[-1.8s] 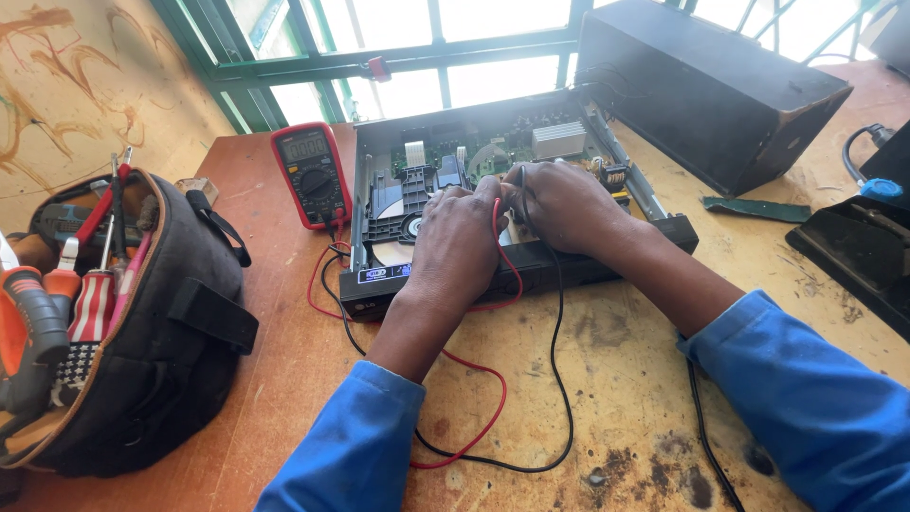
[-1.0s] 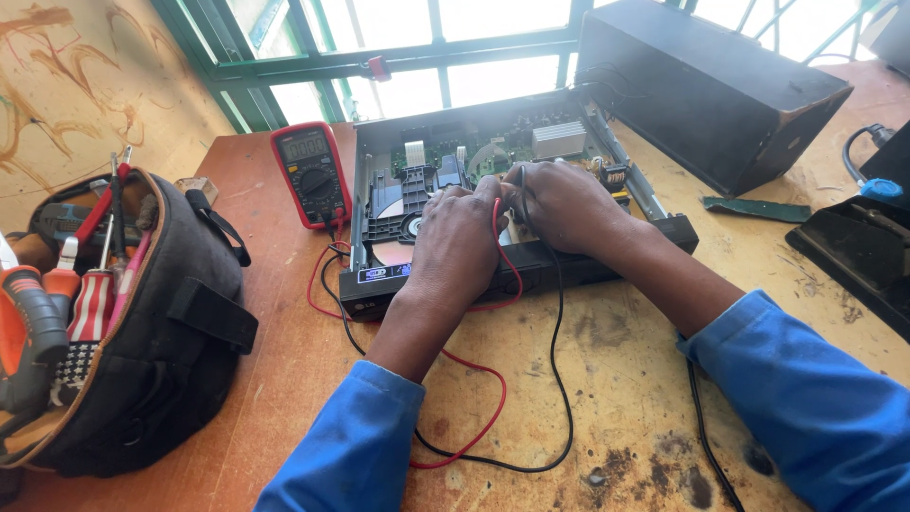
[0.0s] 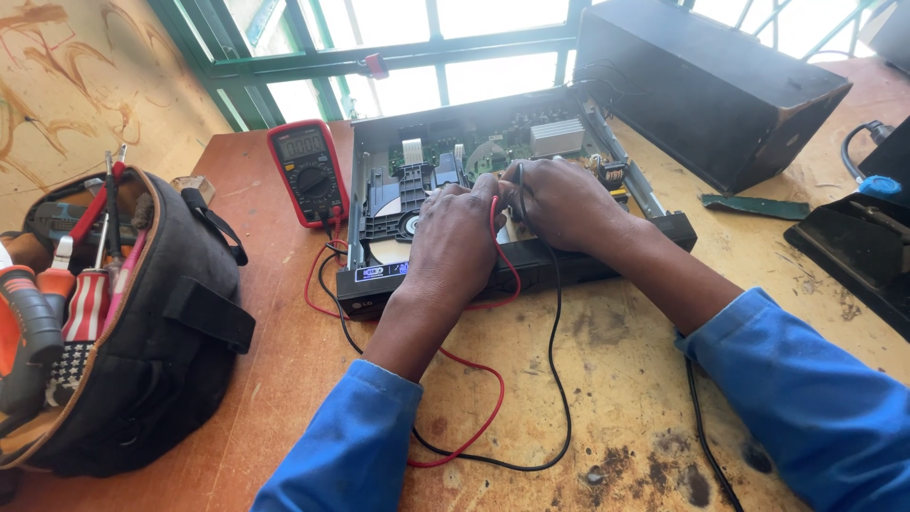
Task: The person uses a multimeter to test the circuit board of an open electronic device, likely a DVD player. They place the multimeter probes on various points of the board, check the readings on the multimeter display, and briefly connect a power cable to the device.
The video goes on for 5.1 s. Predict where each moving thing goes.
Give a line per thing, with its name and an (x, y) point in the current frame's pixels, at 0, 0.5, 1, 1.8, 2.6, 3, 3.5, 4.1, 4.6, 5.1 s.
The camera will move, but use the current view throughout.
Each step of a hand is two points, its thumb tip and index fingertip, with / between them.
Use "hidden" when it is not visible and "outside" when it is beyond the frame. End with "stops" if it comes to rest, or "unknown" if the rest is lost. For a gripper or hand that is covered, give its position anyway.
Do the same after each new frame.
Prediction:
red multimeter probe with lead: (495, 205) (496, 205) (497, 205) (494, 206) (498, 209) (515, 218) stops
black multimeter probe with lead: (516, 176) (517, 176) (518, 176) (516, 177) (524, 152) (491, 133) (465, 118) (453, 120) (435, 114) (436, 112)
left hand: (503, 217)/(495, 210) (504, 216)/(496, 209) (504, 218)/(497, 209) (505, 217)/(497, 211) (493, 217)/(489, 211) (488, 227)/(500, 204) stops
right hand: (499, 180)/(509, 202) (500, 182)/(509, 202) (503, 182)/(506, 199) (507, 180)/(507, 197) (498, 142)/(497, 172) (482, 113)/(460, 116) (452, 127)/(474, 126) (441, 142)/(466, 135) (422, 139)/(447, 146) (429, 125)/(439, 136)

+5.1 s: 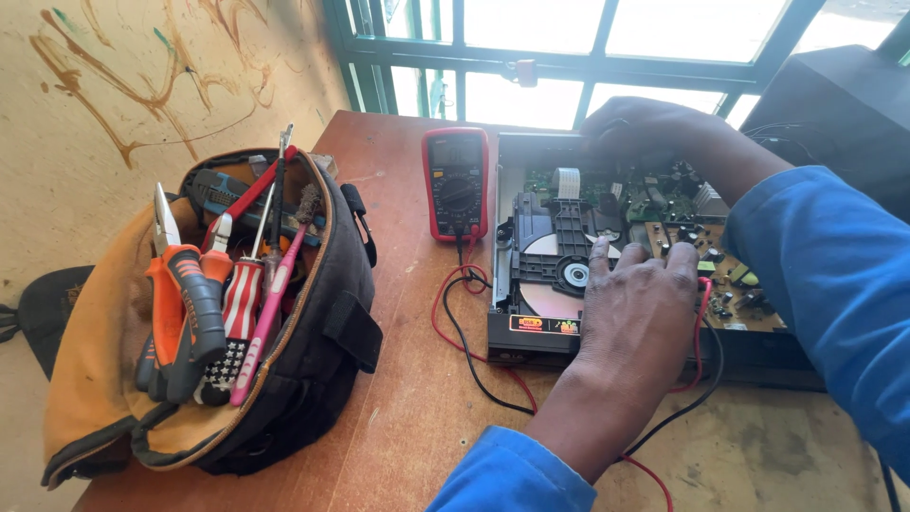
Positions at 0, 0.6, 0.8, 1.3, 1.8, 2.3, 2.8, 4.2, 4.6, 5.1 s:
red multimeter probe with lead: (705, 287) (704, 287) (706, 288) (705, 288) (705, 289) (706, 286) (703, 286) (665, 277) stops
black multimeter probe with lead: (604, 141) (603, 140) (604, 140) (605, 146) (599, 152) (597, 151) (639, 130) (792, 271) (824, 257) (826, 218)
left hand: (663, 295)/(683, 271) (673, 298)/(678, 279) (674, 300)/(678, 282) (671, 299)/(677, 281) (670, 297)/(679, 276) (671, 301)/(679, 277) (673, 294)/(678, 279) (672, 285)/(663, 283) stops
right hand: (591, 153)/(598, 166) (586, 166)/(587, 148) (585, 160)/(586, 140) (584, 162)/(596, 156) (577, 167)/(592, 164) (591, 153)/(595, 160) (607, 131)/(620, 136) (724, 272)/(717, 277) (775, 254)/(724, 250) (782, 217)/(726, 255)

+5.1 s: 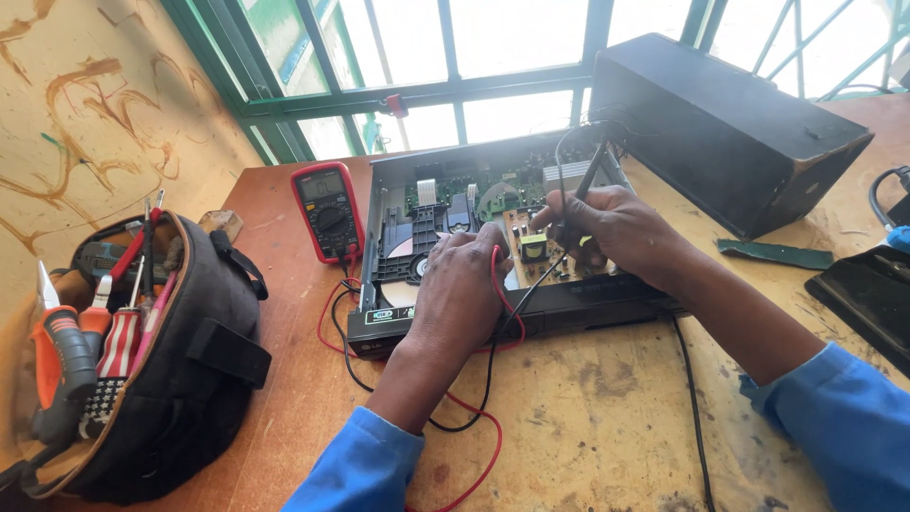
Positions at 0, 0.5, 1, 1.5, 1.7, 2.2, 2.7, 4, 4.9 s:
black multimeter probe with lead: (586, 182) (566, 207) (561, 212) (549, 220) (548, 218) (540, 230) (535, 238) stops
right hand: (546, 188)/(536, 228) (531, 214)/(523, 220) (536, 216)/(531, 216) (533, 216)/(524, 215) (538, 210)/(528, 214) (520, 224)/(518, 238) (520, 237)/(518, 252) stops

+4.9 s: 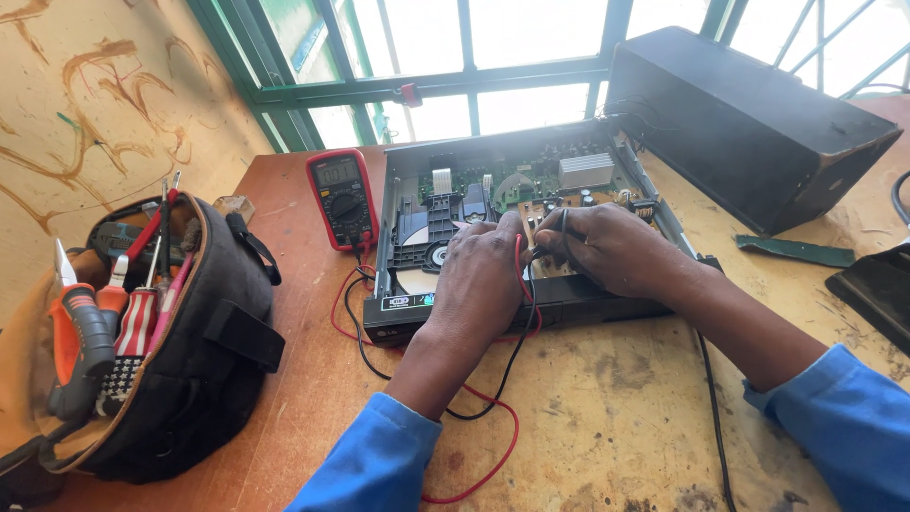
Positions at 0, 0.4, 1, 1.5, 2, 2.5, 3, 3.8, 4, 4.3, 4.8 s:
black multimeter probe with lead: (552, 229) (553, 228) (551, 230) (550, 228) (551, 230) (572, 211) (745, 149) (711, 179) stops
right hand: (539, 230)/(536, 241) (539, 227)/(536, 240) (538, 228)/(535, 239) (541, 228)/(536, 240) (538, 231)/(537, 245) (548, 197)/(544, 226) (703, 145)/(694, 148) (670, 171)/(665, 178) (674, 176)/(668, 187) stops

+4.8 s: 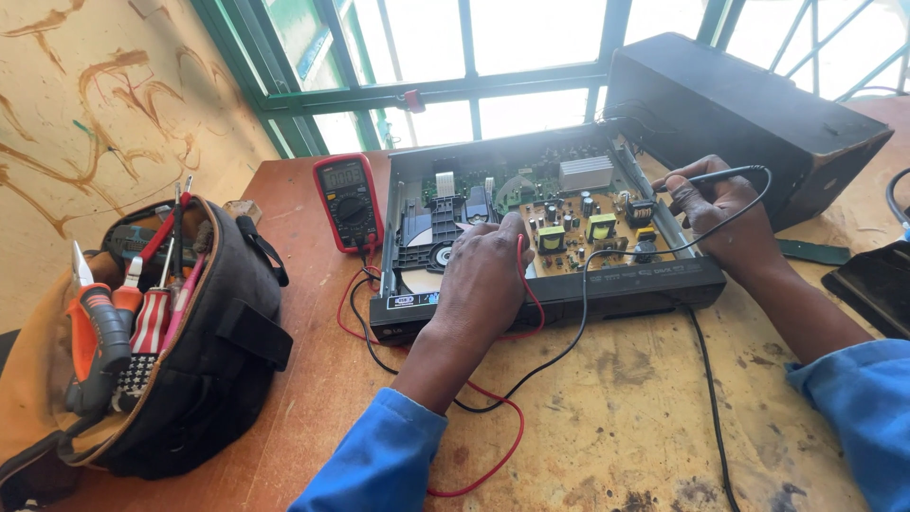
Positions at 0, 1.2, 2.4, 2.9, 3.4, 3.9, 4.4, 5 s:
red multimeter probe with lead: (520, 243) (521, 242) (519, 242) (521, 241) (519, 241) (518, 241) (568, 270) (479, 350)
black multimeter probe with lead: (710, 178) (708, 178) (706, 178) (705, 177) (705, 178) (713, 173) (801, 129) (483, 316)
left hand: (525, 254)/(520, 251) (525, 255)/(519, 250) (526, 254)/(519, 250) (526, 253)/(519, 250) (525, 252)/(519, 251) (526, 252)/(520, 250) (596, 271)/(591, 267) (521, 311)/(526, 339)
right hand: (672, 177)/(668, 189) (671, 177)/(671, 189) (672, 176)/(667, 190) (672, 176)/(671, 189) (672, 175)/(666, 191) (669, 173)/(669, 190) (877, 69)/(782, 116) (571, 367)/(572, 369)

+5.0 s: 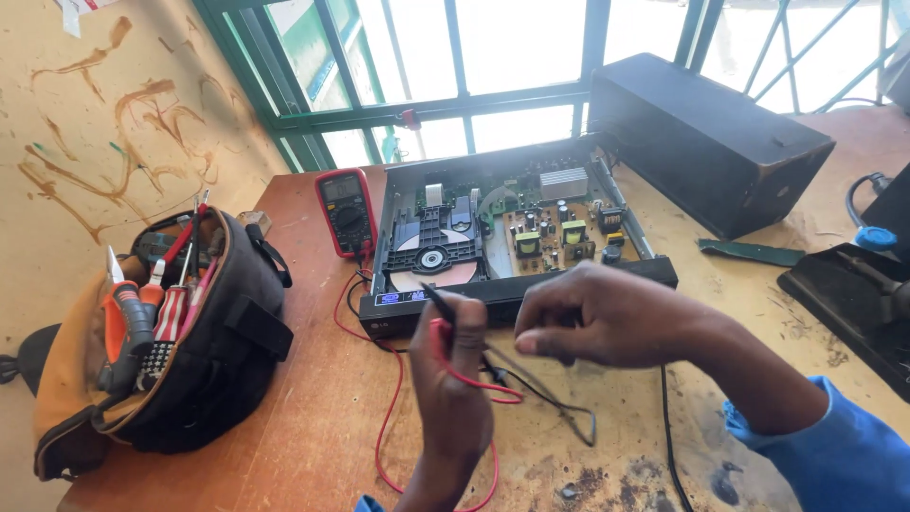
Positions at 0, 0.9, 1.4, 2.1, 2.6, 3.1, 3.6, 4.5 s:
red multimeter probe with lead: (437, 334) (359, 347) (359, 303) (388, 229) (460, 372) (426, 365) (352, 292) (378, 235)
black multimeter probe with lead: (441, 306) (409, 373) (394, 337) (400, 255) (463, 361) (424, 352) (359, 293) (386, 235)
open DVD player: (508, 229) (516, 249) (540, 262) (531, 252) (536, 262) (532, 260) (511, 255) (508, 226)
left hand: (472, 302)/(479, 326) (374, 332)/(397, 348) (367, 291)/(387, 293) (397, 220)/(412, 234) (480, 376)/(468, 379) (442, 380)/(425, 331) (364, 298)/(366, 300) (393, 231)/(400, 244)
right hand: (521, 353)/(527, 357) (644, 255)/(667, 285) (650, 320)/(682, 356) (546, 344)/(565, 383) (717, 251)/(705, 250) (705, 279)/(699, 281) (593, 353)/(618, 359) (472, 373)/(517, 373)

